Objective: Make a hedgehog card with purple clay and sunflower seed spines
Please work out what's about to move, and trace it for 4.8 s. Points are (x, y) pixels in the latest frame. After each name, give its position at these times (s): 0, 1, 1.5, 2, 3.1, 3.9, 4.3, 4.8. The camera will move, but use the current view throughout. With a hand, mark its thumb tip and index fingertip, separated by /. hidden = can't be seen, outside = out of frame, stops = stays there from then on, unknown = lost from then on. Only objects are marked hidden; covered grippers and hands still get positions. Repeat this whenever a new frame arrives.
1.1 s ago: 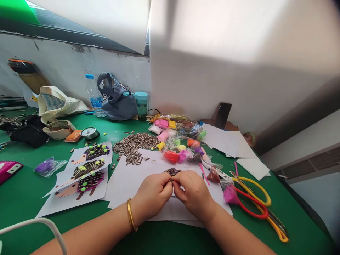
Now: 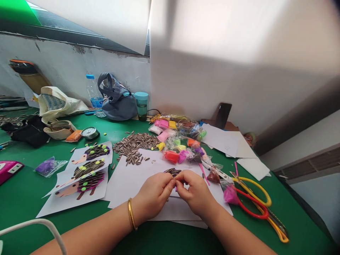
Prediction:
striped sunflower seed: (174, 178) (174, 178) (187, 165) (182, 171) (182, 172) hidden hidden hidden
striped sunflower seed: hidden hidden hidden hidden hidden (154, 154) (176, 175) (176, 182)
left hand: (175, 182)/(172, 192) (171, 182)/(169, 192) (163, 167)/(163, 172) (160, 165)/(158, 172) (160, 165)/(159, 171) (154, 156)/(156, 156) (176, 177)/(177, 186) (178, 183)/(177, 193)
right hand: (178, 183)/(175, 184) (175, 181)/(174, 178) (189, 167)/(187, 165) (187, 171)/(184, 172) (185, 174)/(183, 174) (187, 166)/(184, 166) (177, 179)/(174, 174) (177, 185)/(176, 182)

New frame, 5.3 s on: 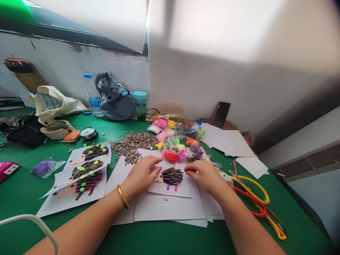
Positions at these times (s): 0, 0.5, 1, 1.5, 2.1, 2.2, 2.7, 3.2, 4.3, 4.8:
left hand: (160, 167)/(163, 162) (161, 168)/(162, 167) (160, 168)/(162, 168) (161, 168)/(162, 169) (157, 165)/(160, 164) (152, 158)/(154, 156) (135, 155)/(136, 157) (137, 155)/(138, 157) (167, 201)/(167, 201) (145, 159)/(147, 159)
right hand: (188, 171)/(184, 170) (189, 176)/(184, 178) (187, 175)/(184, 177) (185, 175)/(181, 177) (186, 175)/(184, 176) (188, 174)/(186, 174) (192, 170)/(187, 168) (191, 169)/(185, 167) (182, 171)/(178, 173) (182, 172)/(178, 172)

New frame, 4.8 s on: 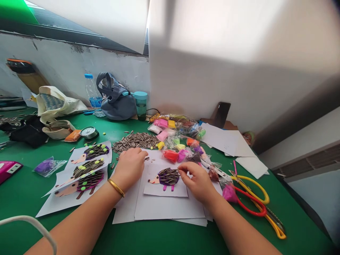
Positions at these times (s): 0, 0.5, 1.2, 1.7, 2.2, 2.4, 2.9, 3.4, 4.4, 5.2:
striped sunflower seed: (147, 158) (171, 176) (171, 177) (171, 177) (170, 182) (170, 182) hidden hidden (174, 176) (182, 167)
left hand: (145, 158)/(148, 158) (171, 175)/(168, 186) (169, 178)/(171, 185) (170, 180)/(169, 187) (169, 186)/(166, 191) (169, 187)/(166, 190) (169, 186)/(165, 191) (176, 181)/(171, 190) (171, 180)/(172, 181) (142, 155)/(142, 157)
right hand: (182, 171)/(178, 172) (175, 180)/(170, 179) (174, 179)/(172, 180) (173, 177)/(175, 181) (170, 184)/(176, 190) (170, 183)/(177, 191) (173, 184)/(176, 193) (174, 181)/(178, 193) (175, 185)/(178, 192) (184, 172)/(190, 179)

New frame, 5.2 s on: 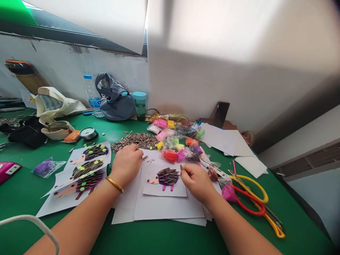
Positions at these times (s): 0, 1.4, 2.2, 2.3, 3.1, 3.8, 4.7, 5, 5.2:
striped sunflower seed: (181, 167) (173, 177) (179, 178) (179, 178) (178, 178) hidden hidden hidden hidden
left hand: (141, 155)/(141, 157) (170, 179)/(172, 182) (159, 192)/(168, 164) (158, 193)/(167, 164) (158, 194)/(167, 164) (141, 156)/(141, 156) (140, 158)/(139, 160) (135, 154)/(135, 156) (138, 156)/(137, 157)
right hand: (184, 172)/(189, 179) (173, 179)/(173, 179) (182, 176)/(183, 180) (182, 176)/(183, 180) (180, 176)/(182, 181) (185, 167)/(186, 172) (183, 169)/(184, 173) stops

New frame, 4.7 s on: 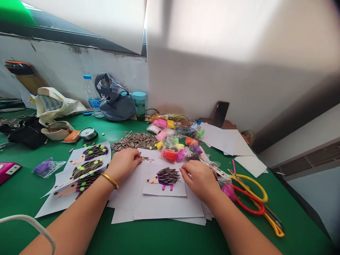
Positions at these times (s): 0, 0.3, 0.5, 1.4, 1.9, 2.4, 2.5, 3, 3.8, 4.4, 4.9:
striped sunflower seed: hidden hidden (139, 154) (171, 174) (179, 167) (178, 177) (177, 176) (177, 176) (176, 175) hidden hidden
left hand: (140, 158)/(138, 160) (135, 154)/(134, 156) (137, 156)/(136, 157) (170, 173)/(169, 179) (155, 192)/(165, 159) (155, 188)/(163, 158) (154, 188)/(163, 159) (155, 188)/(163, 159) (155, 188)/(164, 159) (158, 192)/(166, 163) (149, 159)/(150, 159)
right hand: (183, 169)/(183, 173) (183, 169)/(183, 173) (183, 169)/(182, 173) (177, 178)/(172, 176) (184, 167)/(181, 168) (183, 176)/(182, 179) (182, 176)/(180, 178) (180, 176)/(179, 179) (178, 176)/(178, 178) (186, 165)/(187, 170) (187, 165)/(185, 169)

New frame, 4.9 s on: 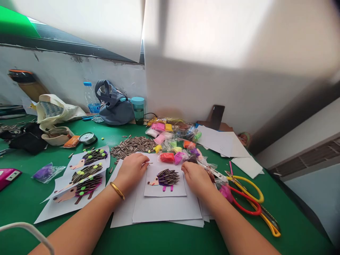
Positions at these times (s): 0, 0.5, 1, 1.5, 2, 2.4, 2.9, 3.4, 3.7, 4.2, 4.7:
striped sunflower seed: hidden hidden hidden (152, 148) (174, 170) (177, 168) (175, 167) (182, 174) (180, 173) (179, 173) hidden
left hand: (148, 163)/(149, 163) (150, 152)/(149, 153) (148, 148)/(149, 148) (153, 150)/(152, 152) (174, 170)/(174, 173) (158, 167)/(161, 168) (157, 173)/(159, 174) (157, 169)/(158, 173) (156, 169)/(158, 171) (157, 170)/(158, 171) (157, 165)/(160, 167)
right hand: (185, 168)/(183, 172) (183, 168)/(182, 172) (181, 169)/(180, 172) (181, 168)/(180, 171) (177, 174)/(173, 171) (180, 169)/(177, 169) (178, 168)/(176, 167) (186, 175)/(183, 175) (184, 173)/(182, 174) (183, 174)/(181, 174) (186, 169)/(182, 168)

